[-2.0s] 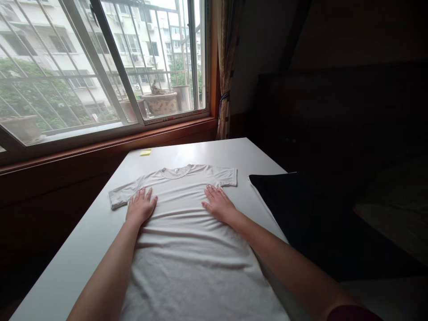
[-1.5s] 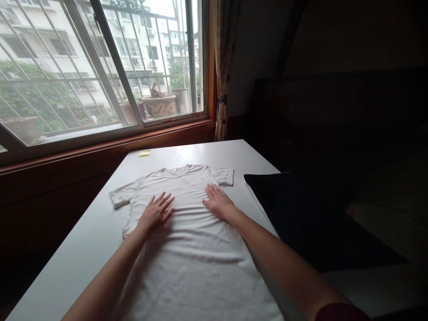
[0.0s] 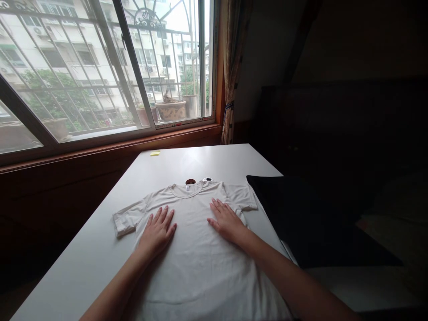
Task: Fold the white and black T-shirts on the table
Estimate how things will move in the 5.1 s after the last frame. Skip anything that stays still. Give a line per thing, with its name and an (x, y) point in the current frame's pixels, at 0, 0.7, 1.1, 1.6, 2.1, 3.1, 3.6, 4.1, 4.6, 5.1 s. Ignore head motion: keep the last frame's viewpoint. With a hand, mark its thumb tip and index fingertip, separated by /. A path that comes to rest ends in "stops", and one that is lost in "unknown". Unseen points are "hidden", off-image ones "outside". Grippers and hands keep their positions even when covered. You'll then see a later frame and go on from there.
white T-shirt: (195, 251) (192, 243) (190, 241) (191, 243) (191, 242) (191, 242) (190, 243) (190, 242) (192, 241) (189, 237)
left hand: (175, 224)/(173, 211) (166, 205)/(166, 196) (141, 203)/(142, 195) (140, 201)/(141, 193) (117, 207)/(115, 207) (124, 231)/(123, 231) (118, 228)/(117, 231) (128, 220)/(128, 222) (177, 198)/(173, 190) (173, 192)/(168, 185)
right hand: (209, 219)/(210, 203) (210, 203)/(212, 191) (211, 204)/(212, 191) unknown

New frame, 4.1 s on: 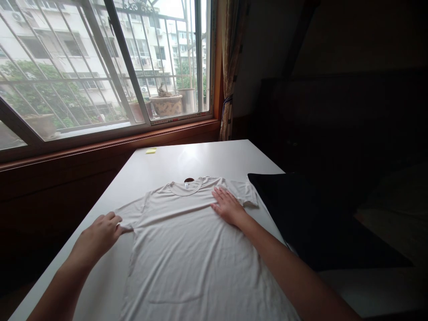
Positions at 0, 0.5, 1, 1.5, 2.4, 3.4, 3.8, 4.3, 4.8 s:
white T-shirt: (191, 245) (192, 244) (189, 239) (192, 236) stops
left hand: (123, 225)/(122, 226) (176, 199)/(170, 190) (171, 192)/(165, 184) (172, 189)/(166, 181) stops

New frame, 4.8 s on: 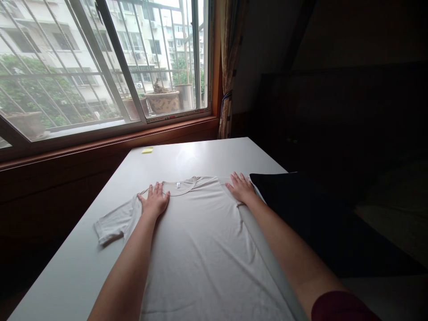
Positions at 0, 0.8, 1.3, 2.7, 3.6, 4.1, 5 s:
white T-shirt: (195, 243) (193, 244) (191, 245) (189, 250) (192, 270) (194, 269) (195, 264)
left hand: (168, 191)/(163, 183) (167, 191)/(163, 183) (162, 194)/(159, 185) (166, 213)/(164, 200) (163, 230)/(161, 214) (162, 215)/(159, 203) (208, 206)/(209, 194)

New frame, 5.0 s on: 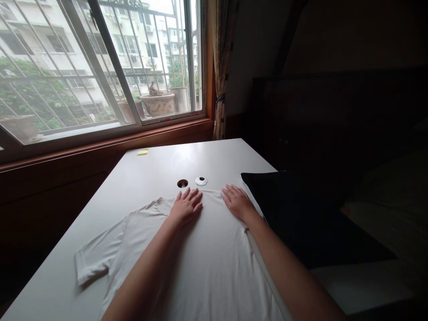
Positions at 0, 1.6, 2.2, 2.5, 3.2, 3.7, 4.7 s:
right hand: (225, 197)/(222, 190) (238, 198)/(238, 195) (252, 204)/(246, 195) (248, 194)/(249, 189) (224, 194)/(222, 187) (237, 211)/(231, 209) (240, 232)/(235, 218)

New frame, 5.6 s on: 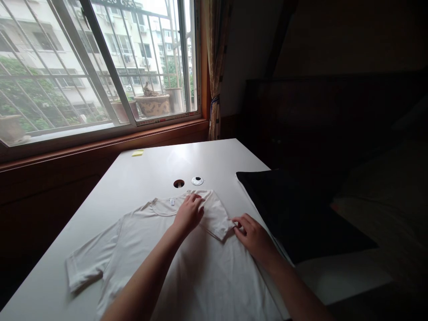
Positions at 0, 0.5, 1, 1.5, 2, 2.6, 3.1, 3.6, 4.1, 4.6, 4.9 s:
left hand: (203, 208)/(208, 202) (221, 208)/(222, 195) (221, 208)/(222, 195) (211, 194)/(210, 184) (215, 217)/(220, 204) (220, 212)/(223, 199) (209, 203)/(209, 191) (154, 216)/(153, 204) (156, 211)/(153, 199) (152, 209)/(152, 198) (122, 212)/(123, 202)
right hand: (238, 227)/(232, 223) (243, 229)/(234, 228) (231, 246)/(217, 236) (232, 252)/(219, 247) (235, 252)/(221, 247) (233, 235)/(225, 233) (234, 234)/(229, 237) (212, 219)/(207, 208) (193, 203)/(196, 190) unknown

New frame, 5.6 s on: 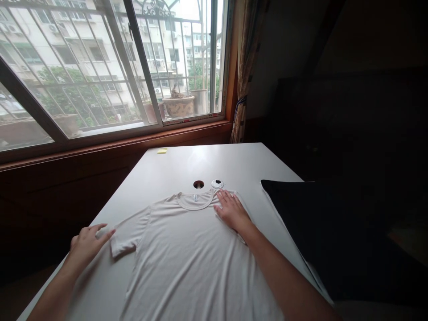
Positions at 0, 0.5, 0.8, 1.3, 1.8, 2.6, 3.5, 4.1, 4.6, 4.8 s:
left hand: (111, 229)/(106, 227) (115, 227)/(109, 231) (115, 217)/(111, 215) (157, 214)/(162, 200) (140, 253)/(139, 240) (138, 250)/(138, 250) (139, 250)/(139, 247) (139, 250)/(139, 250) stops
right hand: (215, 206)/(217, 194) (215, 206)/(218, 193) (216, 206)/(217, 194) (216, 206)/(217, 194) (216, 206)/(216, 195) (169, 219)/(170, 219) (147, 263)/(154, 244) (160, 246)/(156, 240) (159, 252)/(161, 251) (158, 258)/(156, 254)

